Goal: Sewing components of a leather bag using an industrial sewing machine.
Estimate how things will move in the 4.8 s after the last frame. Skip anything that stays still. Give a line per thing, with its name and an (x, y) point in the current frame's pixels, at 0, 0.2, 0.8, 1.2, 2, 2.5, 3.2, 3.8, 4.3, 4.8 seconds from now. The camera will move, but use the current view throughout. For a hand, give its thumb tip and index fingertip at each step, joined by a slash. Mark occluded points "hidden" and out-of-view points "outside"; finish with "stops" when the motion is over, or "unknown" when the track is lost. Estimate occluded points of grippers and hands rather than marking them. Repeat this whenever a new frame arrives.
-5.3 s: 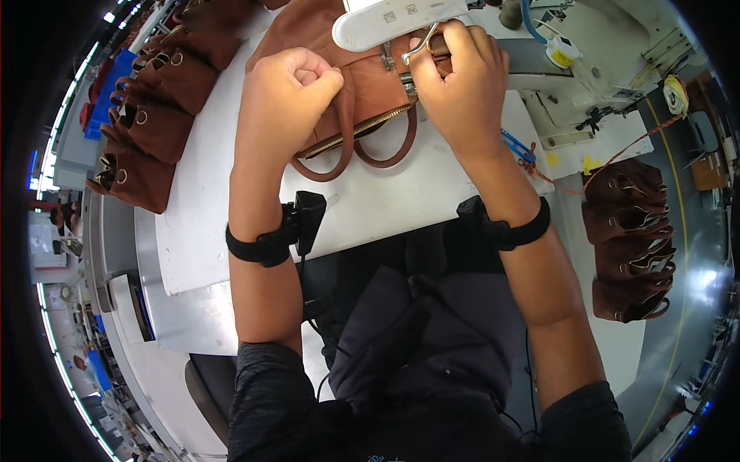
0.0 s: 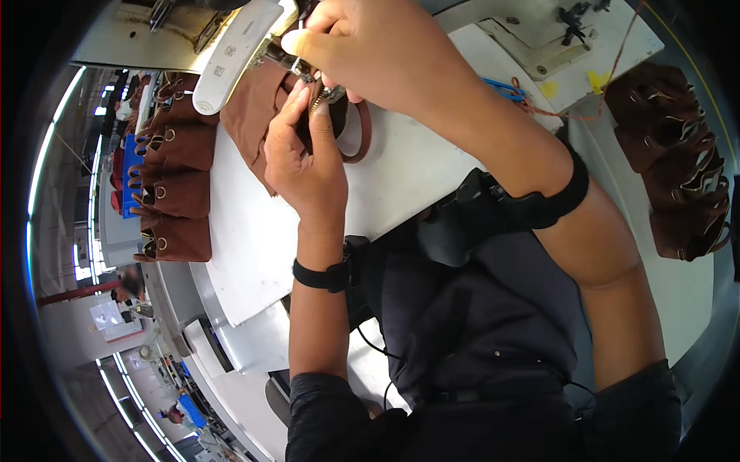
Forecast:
brown leather handbag with gold zipper: (277, 115) (275, 116) (306, 74) (332, 69) (293, 90) (292, 87) (301, 130) (297, 140) (294, 146) (291, 118)
left hand: (322, 107)/(308, 93) (326, 107)/(308, 93) (310, 94)/(298, 92) (317, 94)/(304, 86) (278, 87)/(276, 90) (295, 106)/(295, 89) (302, 91)/(304, 72) unknown
right hand: (309, 53)/(329, 60) (323, 60)/(339, 64) (348, 52)/(323, 73) (397, 59)/(402, 106) (395, 135)/(389, 131) (394, 137)/(393, 135) (395, 134)/(397, 136) (380, 132)/(380, 135) (381, 140)/(381, 144) (377, 154)/(376, 159)

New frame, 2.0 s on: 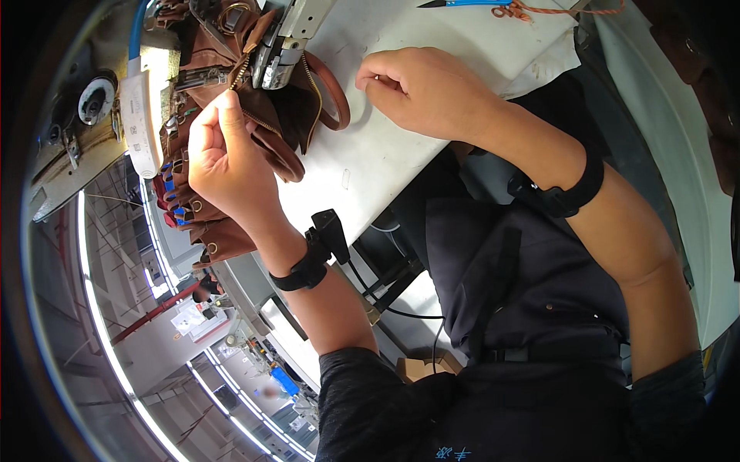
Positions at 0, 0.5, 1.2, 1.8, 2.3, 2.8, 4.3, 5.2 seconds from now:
brown leather handbag with gold zipper: (245, 90) (241, 89) (268, 124) (275, 130) (280, 134) (261, 112) (220, 127) (225, 133)
left hand: (227, 97)/(231, 97) (255, 103)/(242, 92) (252, 88)/(240, 74) unknown
right hand: (375, 87)/(372, 84) (374, 90)/(376, 86) (373, 86)/(380, 86) (359, 88)/(365, 90) (364, 97)/(371, 98) (366, 112)/(370, 116) (272, 77)/(287, 90) (276, 69)/(284, 84)

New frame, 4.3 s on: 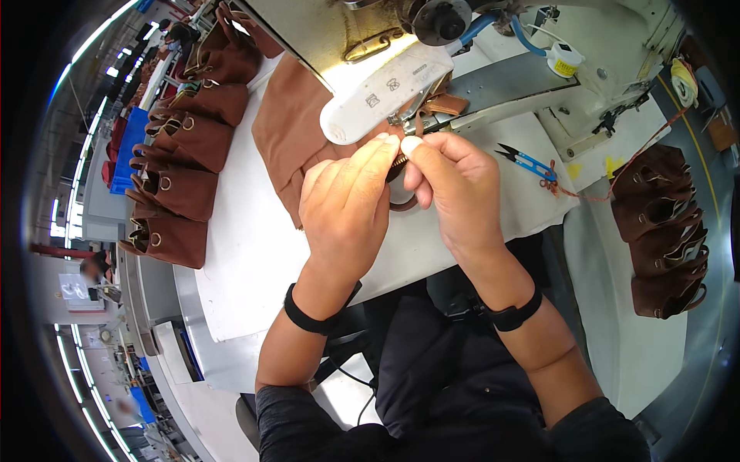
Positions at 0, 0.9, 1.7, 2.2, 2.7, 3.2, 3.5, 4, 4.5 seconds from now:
left hand: (371, 174)/(391, 145) (385, 162)/(392, 138) (385, 153)/(390, 137) (385, 151)/(392, 140) (384, 149)/(391, 134) (386, 151)/(398, 135) (387, 154)/(398, 139) (387, 152)/(395, 136) (384, 145)/(389, 136)
right hand: (412, 142)/(409, 159) (414, 137)/(408, 152) (424, 116)/(419, 141) (442, 123)/(427, 102) (428, 116)/(428, 115) (426, 118)/(430, 113) (415, 103)/(415, 114) (413, 103)/(419, 118) (414, 105)/(420, 120)

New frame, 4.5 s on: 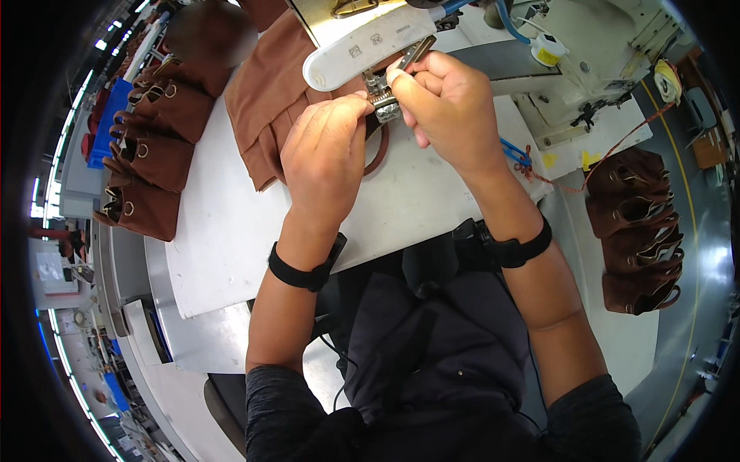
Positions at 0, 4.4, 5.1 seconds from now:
brown leather handbag with gold zipper: (291, 102) (304, 106) (303, 111)
left hand: (361, 113)/(368, 103) (330, 126)/(361, 98) (351, 75)/(365, 58)

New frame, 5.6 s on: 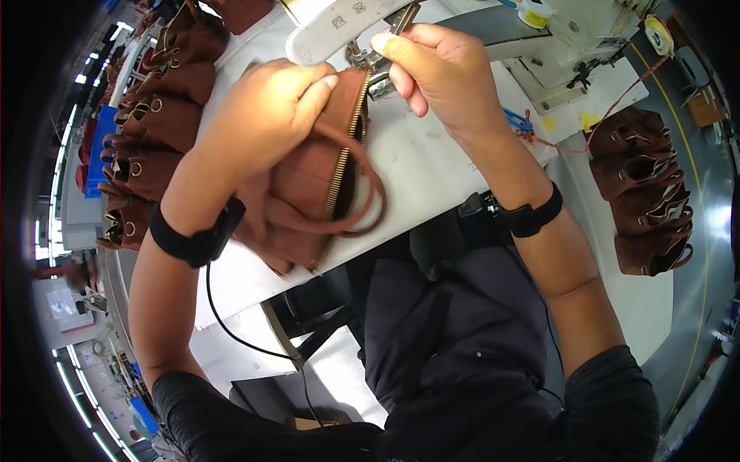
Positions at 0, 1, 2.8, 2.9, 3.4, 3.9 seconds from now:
brown leather handbag with gold zipper: (298, 171) (345, 215) (360, 206) (360, 206) (354, 205) (351, 198)
left hand: (329, 85)/(329, 76) (271, 87)/(269, 93) (344, 81)/(352, 84) (345, 81)/(353, 84) (355, 78)/(358, 73) (362, 93)/(362, 68)
right hand: (385, 40)/(380, 61) (455, 136)/(433, 137) (396, 127)/(386, 128) (394, 124)/(385, 125) (391, 118)/(380, 115) (400, 123)/(386, 122)

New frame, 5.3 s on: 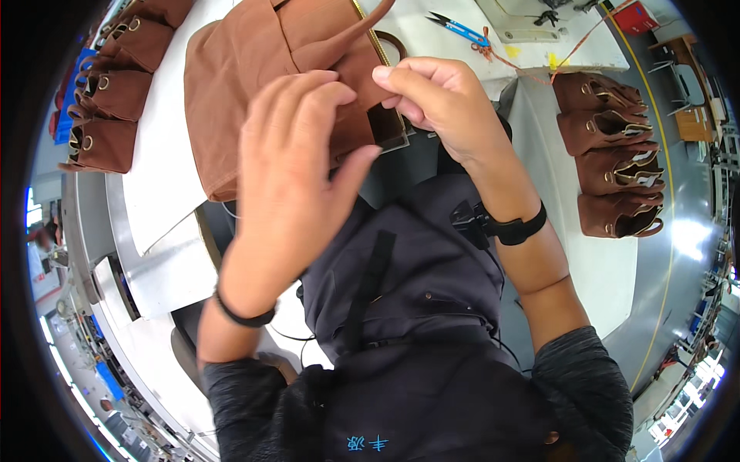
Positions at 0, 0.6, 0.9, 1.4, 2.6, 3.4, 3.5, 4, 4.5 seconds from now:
brown leather handbag with gold zipper: (283, 87) (283, 77) (280, 77) (288, 69) (286, 64) (316, 56) (318, 59) (298, 70) (291, 78)
left hand: (350, 139)/(342, 88) (351, 99)/(351, 97) (350, 96)/(352, 92) (344, 86)/(344, 79) (346, 62)/(336, 45) (344, 61)/(340, 57) (349, 66)/(348, 62) (356, 102)/(361, 87) (350, 103)/(354, 88)
right hand: (379, 74)/(381, 97) (372, 74)/(367, 107) (370, 72)/(369, 107) (370, 71)/(369, 93) (355, 45)/(350, 52) (402, 61)/(378, 80) (383, 82)/(362, 112) (376, 77)/(359, 105) (375, 82)/(363, 106)

